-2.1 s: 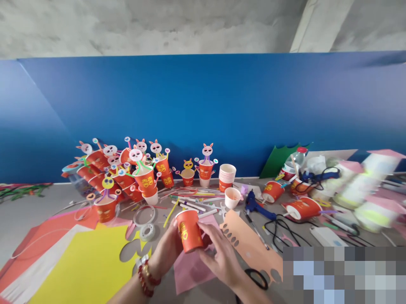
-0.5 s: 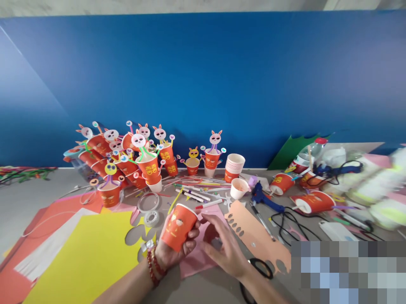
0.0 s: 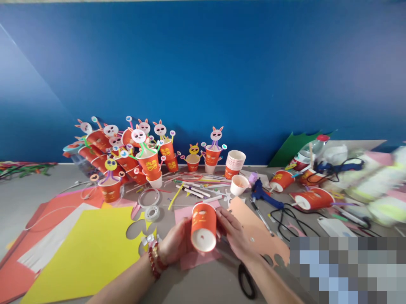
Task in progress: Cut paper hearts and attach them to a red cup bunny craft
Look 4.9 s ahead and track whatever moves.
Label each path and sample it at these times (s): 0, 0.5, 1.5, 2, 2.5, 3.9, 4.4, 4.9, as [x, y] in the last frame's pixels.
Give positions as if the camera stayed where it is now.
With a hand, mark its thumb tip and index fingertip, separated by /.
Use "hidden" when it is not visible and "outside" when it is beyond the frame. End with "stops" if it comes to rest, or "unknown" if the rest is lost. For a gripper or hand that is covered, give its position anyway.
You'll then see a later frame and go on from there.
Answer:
red paper cup with gold print: [204, 226] [202, 233] [193, 235] [195, 255] [193, 251] [182, 256] [188, 242] [188, 230]
black-handled scissors: [243, 267] [243, 267] [243, 267] [243, 267] [243, 267] [243, 267] [243, 267] [239, 259]
left hand: [193, 215]/[207, 224] [202, 228]/[207, 214] [189, 219]/[187, 225] [188, 231]/[185, 237] [185, 226]/[186, 229] [177, 228]/[176, 232] [176, 220]/[174, 224] [179, 221]/[181, 229]
right hand: [215, 213]/[215, 223] [213, 217]/[212, 226] [226, 206]/[223, 206] [218, 211]/[216, 213] [213, 217]/[212, 220] [261, 219]/[258, 221] [254, 224]/[253, 228] [245, 251]/[244, 253]

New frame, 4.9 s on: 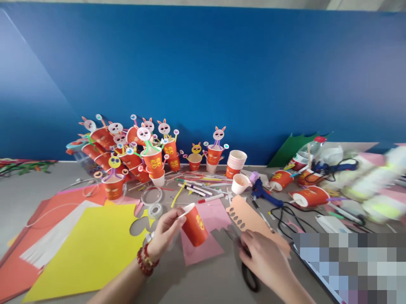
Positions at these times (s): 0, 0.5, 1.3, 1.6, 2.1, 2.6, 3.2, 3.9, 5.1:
red paper cup with gold print: [193, 225] [194, 227] [204, 264] [203, 261] [206, 258] [207, 260] [197, 217] stops
black-handled scissors: [244, 252] [252, 249] [208, 218] [203, 216] [208, 214] [226, 216] [222, 242] [225, 238] [223, 242]
left hand: [185, 217]/[186, 224] [188, 221]/[186, 227] [198, 243]/[196, 247] [199, 239]/[198, 245] [200, 240]/[198, 250] [201, 241]/[201, 252] [190, 218]/[193, 224] [191, 221]/[196, 225] [193, 223]/[196, 222]
right hand: [247, 247]/[246, 249] [248, 240]/[253, 247] [209, 210]/[207, 215] [207, 217]/[200, 217] [218, 217]/[213, 210] [223, 211]/[215, 206] [208, 232]/[202, 232] [205, 226]/[202, 230] [203, 227]/[199, 234]

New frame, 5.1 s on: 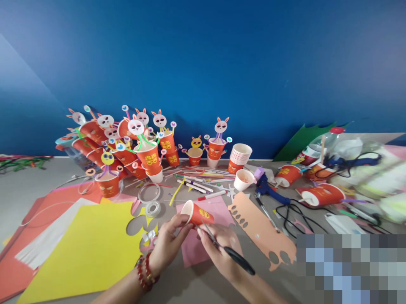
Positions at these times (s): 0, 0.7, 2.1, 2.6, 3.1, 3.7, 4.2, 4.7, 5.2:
black-handled scissors: [224, 249] [218, 247] [216, 253] [219, 248] [221, 251] [217, 256] [219, 255] [220, 240] [218, 260]
left hand: [191, 225]/[195, 223] [193, 224]/[195, 224] [192, 226]/[194, 229] [190, 227]/[192, 233] [190, 228]/[193, 232] [189, 224]/[190, 230] [188, 226]/[192, 231] [188, 225]/[193, 232] [188, 225]/[194, 227]

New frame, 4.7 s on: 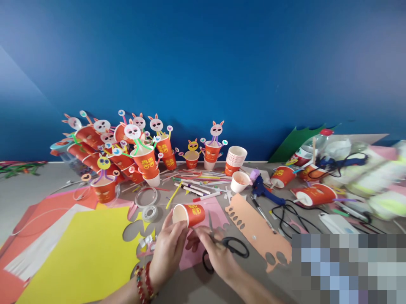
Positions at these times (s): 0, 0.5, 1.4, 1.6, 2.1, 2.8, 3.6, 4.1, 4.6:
black-handled scissors: [217, 242] [215, 263] [218, 254] [218, 254] [220, 243] [222, 253] [222, 252] [219, 259] [219, 255]
left hand: [186, 229]/[190, 236] [185, 229]/[191, 230] [187, 227]/[193, 230] [188, 228]/[194, 227] [187, 231]/[193, 227] [186, 231]/[192, 226] [188, 231]/[195, 225] [186, 231]/[196, 223] [187, 231]/[194, 221]
right hand: [198, 228]/[190, 247] [197, 239]/[194, 245] [198, 232]/[197, 244] [198, 233]/[200, 246] [200, 226]/[192, 245] [198, 234]/[195, 248] [199, 231]/[195, 247] [199, 236]/[195, 247] [199, 237]/[193, 248]

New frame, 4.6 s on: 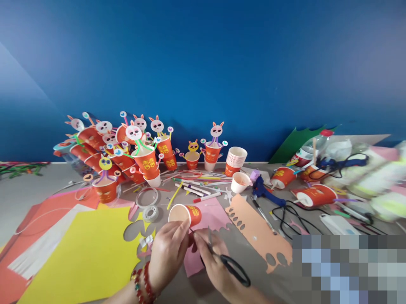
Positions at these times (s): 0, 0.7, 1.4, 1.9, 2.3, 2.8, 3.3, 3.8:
red paper cup with gold print: [187, 216] [191, 218] [191, 218] [189, 212] [191, 213] [195, 201] [193, 186] [189, 178]
black-handled scissors: [219, 255] [218, 248] [215, 262] [222, 250] [223, 249] [226, 238] [227, 213] [225, 200]
left hand: [187, 231]/[194, 221] [187, 229]/[191, 230] [187, 231]/[193, 223] [186, 232]/[198, 220] [187, 232]/[197, 220] [192, 210]/[200, 206] [193, 198]/[202, 188] [191, 194]/[199, 182]
right hand: [199, 237]/[193, 248] [198, 230]/[193, 248] [198, 237]/[191, 238] [199, 231]/[193, 235] [199, 230]/[194, 236] [202, 216]/[198, 219] [203, 196]/[200, 203] [202, 188]/[199, 197]

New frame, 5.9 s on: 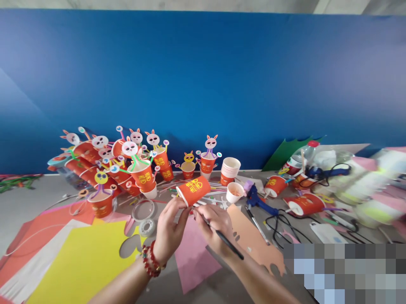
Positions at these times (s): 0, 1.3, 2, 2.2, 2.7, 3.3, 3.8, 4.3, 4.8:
red paper cup with gold print: [193, 190] [190, 189] [188, 190] [188, 189] [196, 189] [183, 203] [180, 200] [185, 200] [185, 200]
black-handled scissors: [216, 231] [217, 223] [215, 214] [215, 217] [217, 227] [219, 234] [216, 221] [213, 234] [211, 230]
left hand: [187, 208]/[191, 210] [189, 209]/[189, 208] [190, 209]/[191, 212] [189, 208]/[189, 211] [183, 202]/[185, 197] [185, 224]/[187, 190] [184, 217]/[179, 185] [185, 201]/[190, 195] [188, 204]/[189, 192]
right hand: [198, 212]/[196, 220] [197, 207]/[199, 218] [196, 205]/[198, 218] [194, 206]/[196, 215] [199, 210]/[199, 218] [195, 222]/[202, 235] [196, 212]/[194, 229] [194, 220]/[196, 224] [195, 218]/[197, 227]

